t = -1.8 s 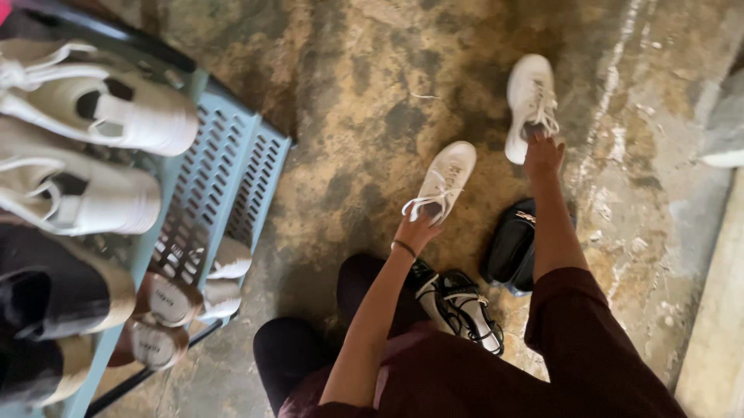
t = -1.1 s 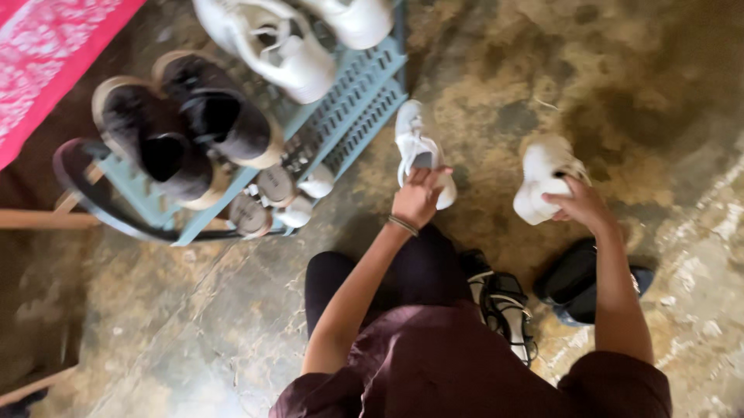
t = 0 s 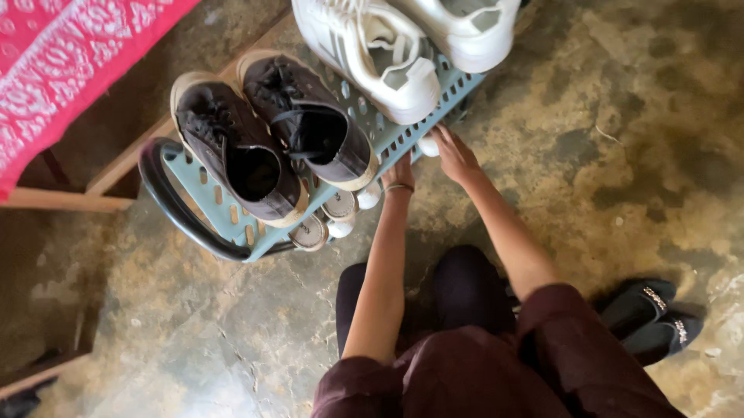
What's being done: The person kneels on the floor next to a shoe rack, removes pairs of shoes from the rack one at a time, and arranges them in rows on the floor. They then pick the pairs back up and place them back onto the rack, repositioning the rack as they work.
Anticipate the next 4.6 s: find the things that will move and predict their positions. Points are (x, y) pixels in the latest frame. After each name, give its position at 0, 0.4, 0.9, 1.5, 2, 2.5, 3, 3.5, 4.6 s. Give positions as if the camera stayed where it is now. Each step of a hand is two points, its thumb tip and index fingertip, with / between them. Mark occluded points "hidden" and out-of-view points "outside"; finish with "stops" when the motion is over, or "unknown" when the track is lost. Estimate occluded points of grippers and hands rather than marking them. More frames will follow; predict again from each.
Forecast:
black strappy sandal: (515, 315) (515, 315) (515, 315) (515, 314) (539, 253) (452, 178) (389, 145) (391, 144) (376, 163)
black strappy sandal: (551, 351) (551, 351) (551, 351) (553, 354) (562, 350) (525, 210) (416, 138) (420, 124) (396, 134)
black flat with gold buckle: (635, 305) (635, 305) (635, 305) (635, 305) (635, 305) (635, 305) (635, 305) (635, 305) (592, 288)
left hand: (408, 153)/(409, 127) (442, 194)/(452, 166) (510, 300)/(518, 290) (527, 374)/(526, 334) (530, 288)/(535, 260) (476, 223)/(457, 197) (399, 147)/(372, 135) (401, 165)/(388, 126) (551, 319)/(591, 301)
right hand: (433, 139)/(417, 107) (551, 227)/(555, 208) (522, 376)/(538, 352) (538, 393)/(560, 378) (583, 368)/(581, 354) (591, 223)/(564, 230) (430, 100)/(417, 92) (415, 139)/(433, 104) (610, 323)/(622, 312)

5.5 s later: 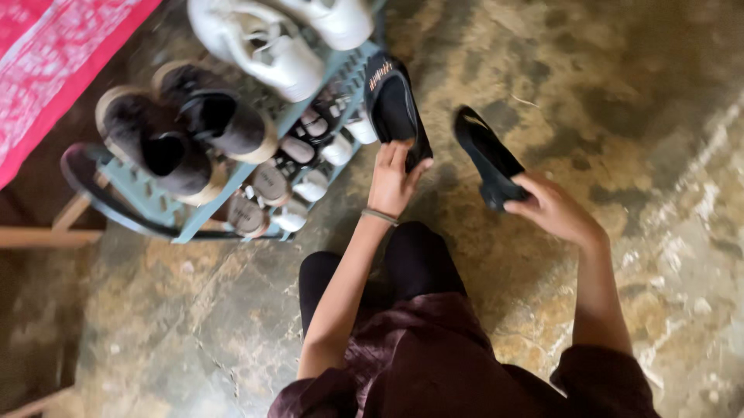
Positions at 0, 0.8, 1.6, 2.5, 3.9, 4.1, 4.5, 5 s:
black flat with gold buckle: (396, 110) (352, 93) (335, 93) stops
black flat with gold buckle: (491, 157) (372, 70) (357, 64) stops
white sneaker with grey stripes: (256, 46) (256, 46) (251, 32) (450, 53) (427, 155) stops
white sneaker with grey stripes: (331, 19) (331, 19) outside (501, 80) (486, 141) stops
dark canvas sneaker: (160, 146) (160, 146) (160, 146) (160, 146) (160, 146) (153, 139) (239, 95) (473, 141)
dark canvas sneaker: (216, 111) (216, 111) (216, 111) (216, 111) (208, 104) (224, 107) (384, 60) (576, 186)
left hand: (429, 164)/(412, 143) (359, 98)/(348, 75) (319, 71)/(284, 35) (435, 157)/(450, 140) (227, 166)/(183, 135) (225, 169)/(197, 160) (300, 178)/(285, 176) (454, 209)/(462, 202)
right hand: (508, 206)/(511, 184) (381, 88)/(375, 75) (349, 20)/outside (487, 141)/(496, 125) (260, 150)/(229, 115) (276, 158)/(266, 139) (432, 142)/(438, 131) (556, 201)/(562, 198)

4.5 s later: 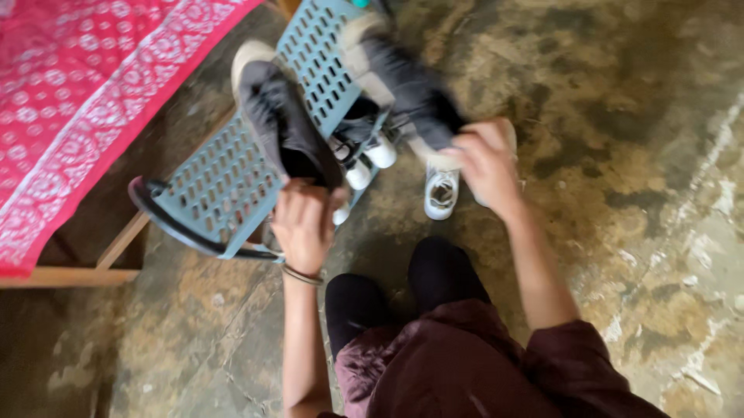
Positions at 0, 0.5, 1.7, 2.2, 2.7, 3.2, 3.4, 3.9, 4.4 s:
black flat with gold buckle: (356, 125) (356, 125) (356, 125) (359, 115) (387, 131) (498, 188) (534, 225) (554, 290) (559, 288)
black flat with gold buckle: (376, 97) (376, 97) (376, 97) (373, 100) (419, 126) (614, 260) (618, 290) (607, 298) (607, 298)
dark canvas sneaker: (285, 122) (489, 153) (547, 185) stops
dark canvas sneaker: (405, 87) (592, 194) stops
left hand: (336, 193)/(324, 191) (478, 217)/(485, 209) (439, 233)/(444, 216) (373, 136)/(366, 109) (418, 168)/(406, 135) (487, 245)/(498, 219) (503, 281)/(521, 263) (521, 319)/(548, 322) (430, 234)/(439, 220)
right hand: (453, 155)/(458, 144) (575, 210)/(580, 207) (563, 172)/(567, 163) (390, 107)/(372, 84) (447, 141)/(446, 138) (570, 292)/(588, 283) (578, 314)/(589, 307) (548, 304)/(549, 303) (525, 260)/(533, 242)

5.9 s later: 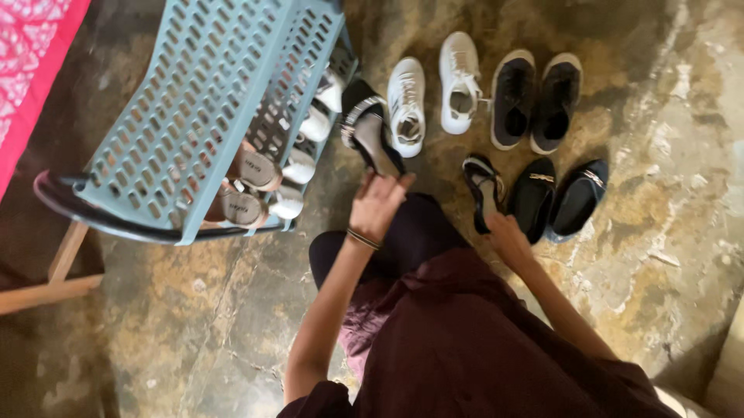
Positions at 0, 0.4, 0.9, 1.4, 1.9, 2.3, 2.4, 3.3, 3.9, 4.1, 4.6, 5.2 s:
white lace-up sneaker: (313, 123) (313, 123) (313, 123) (313, 123) (313, 123) (313, 123) (313, 123) (313, 123) (313, 123) (317, 123) (325, 133) (448, 54)
white lace-up sneaker: (330, 92) (330, 92) (330, 92) (330, 92) (330, 92) (330, 92) (330, 92) (330, 92) (336, 100) (340, 100) (438, 130) (646, 124)
black strappy sandal: (371, 130) (442, 177) (451, 178) stops
black strappy sandal: (484, 192) (489, 186) (490, 176) stops
tan flat sandal: (237, 208) (237, 208) (237, 208) (237, 208) (244, 193) (237, 207) (237, 205) (344, 188) (355, 174) stops
tan flat sandal: (256, 170) (256, 170) (256, 170) (256, 170) (264, 161) (377, 162) (379, 161) (362, 139) (370, 133) stops
left hand: (401, 195)/(410, 174) (457, 225)/(469, 199) (458, 207)/(470, 177) (295, 202)/(265, 186) (275, 195)/(247, 179) (263, 196)/(258, 188) (266, 204)/(262, 200) (381, 208)/(379, 204) (348, 151)/(336, 129) (323, 136)/(304, 106) (338, 143)/(338, 126) (430, 127)/(449, 111)
right hand: (486, 235)/(486, 225) (494, 219)/(499, 211) (483, 205)/(483, 185) (309, 190)/(286, 169) (282, 182)/(273, 152) (397, 179)/(394, 158) (390, 179)/(392, 157) (368, 136)/(363, 126) (322, 85)/(299, 73) (323, 94)/(310, 84) (456, 102)/(454, 89) (635, 116)/(671, 93)

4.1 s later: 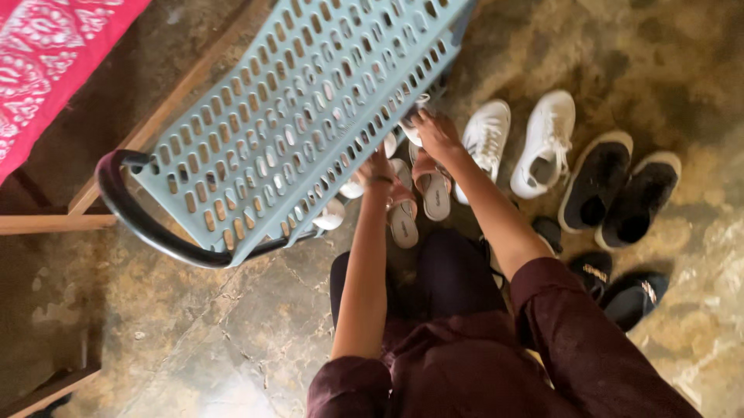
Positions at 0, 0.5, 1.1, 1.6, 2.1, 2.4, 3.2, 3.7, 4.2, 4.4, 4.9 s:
white lace-up sneaker: (386, 142) (388, 156) (544, 144) (657, 218) outside (725, 206) (697, 214) stops
white lace-up sneaker: (416, 123) (509, 185) (730, 246) (708, 257) stops
white low sneaker: (329, 215) (329, 215) (329, 215) (329, 215) (329, 215) (329, 215) (329, 212) (349, 233) (392, 240) (360, 228) (294, 199)
white low sneaker: (351, 186) (351, 186) (351, 186) (351, 186) (351, 186) (351, 186) (351, 188) (376, 197) (414, 194) (384, 187) (360, 173)
left hand: (385, 154)/(377, 118) (398, 165)/(403, 148) (514, 203)/(542, 195) (604, 277)/(618, 273) (535, 265)/(554, 266) (450, 232)/(459, 226) (343, 220)/(317, 191) (365, 241)/(346, 228) (392, 251)/(378, 226) (362, 232)/(347, 211) (307, 203)/(292, 189)
right hand: (406, 121)/(397, 106) (548, 180)/(547, 162) (721, 245)/outside (652, 265)/(650, 247) outside (711, 199)/outside (361, 182)/(336, 169) (377, 202)/(370, 192) (421, 200)/(413, 192) (387, 186)/(377, 177) (375, 182)/(366, 178)

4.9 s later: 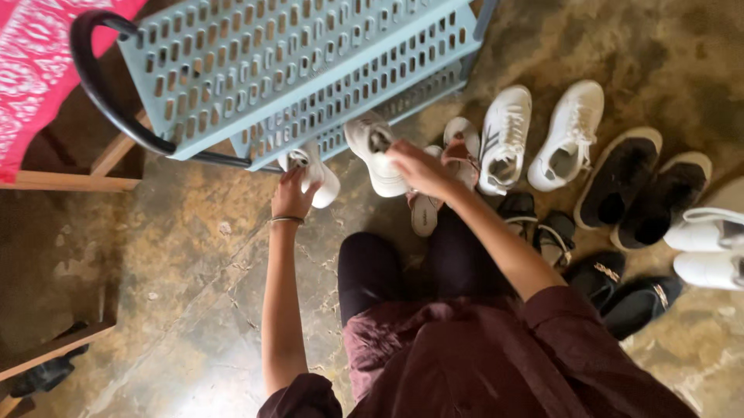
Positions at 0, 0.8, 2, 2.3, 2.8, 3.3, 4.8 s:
white sneaker with grey stripes: (505, 139) (505, 139) (505, 139) (505, 139) (505, 139) (505, 139) (290, 166)
white sneaker with grey stripes: (567, 135) (567, 135) (567, 135) (567, 135) (567, 135) (567, 135) (378, 144)
white low sneaker: (310, 174) (475, 113) (529, 29) (525, 41) stops
white low sneaker: (377, 153) (580, 37) (578, 49) stops
light blue plastic shoe rack: (296, 67) (296, 67) (303, 56) (308, 61) (272, 123) stops
left hand: (322, 180)/(308, 164) (463, 167)/(471, 150) (341, 139)/(334, 95) (306, 137)/(307, 102) (294, 174)/(296, 142) (455, 192)/(464, 170) (321, 214)/(331, 200)
right hand: (391, 162)/(383, 157) (574, 34)/(578, 19) (515, 49)/(518, 24) (477, 51)/(486, 17) (419, 36)/(428, 3) (531, 166)/(546, 140) (405, 193)/(400, 171)

